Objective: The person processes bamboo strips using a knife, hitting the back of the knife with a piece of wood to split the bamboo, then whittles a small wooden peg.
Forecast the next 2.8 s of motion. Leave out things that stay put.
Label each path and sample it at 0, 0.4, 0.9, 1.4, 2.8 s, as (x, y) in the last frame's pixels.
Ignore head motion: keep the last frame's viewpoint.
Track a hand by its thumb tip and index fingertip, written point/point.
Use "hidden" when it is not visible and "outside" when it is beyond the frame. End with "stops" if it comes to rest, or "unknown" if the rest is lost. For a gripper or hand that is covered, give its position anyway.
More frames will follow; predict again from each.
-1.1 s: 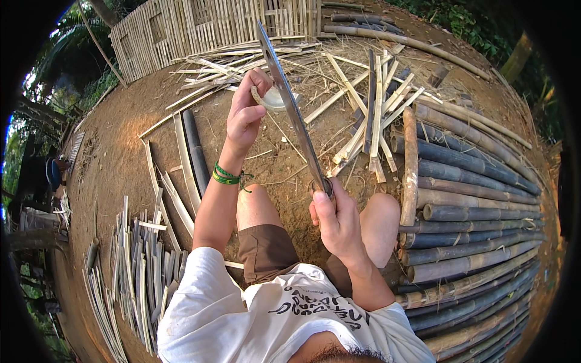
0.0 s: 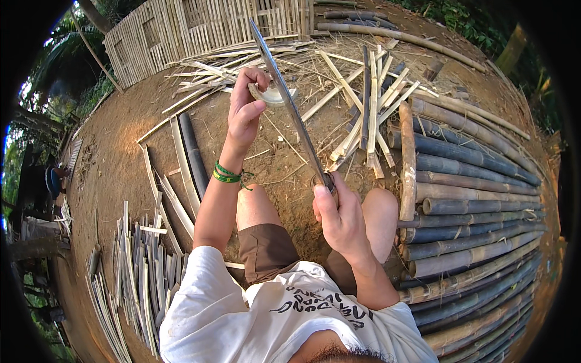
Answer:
long machete knife: (290, 105) (309, 104) (296, 107) (288, 110) (287, 107)
half-round split bamboo length: (271, 95) (284, 98) (274, 104) (272, 101) (273, 97)
left hand: (260, 104)/(263, 82) (260, 90)/(245, 57) (265, 117)/(270, 113) (257, 88)/(261, 97) (277, 107)/(264, 90)
right hand: (316, 187)/(321, 193) (333, 184)/(333, 188) (320, 178)/(322, 187) (312, 178)/(314, 186) (307, 179)/(310, 183)

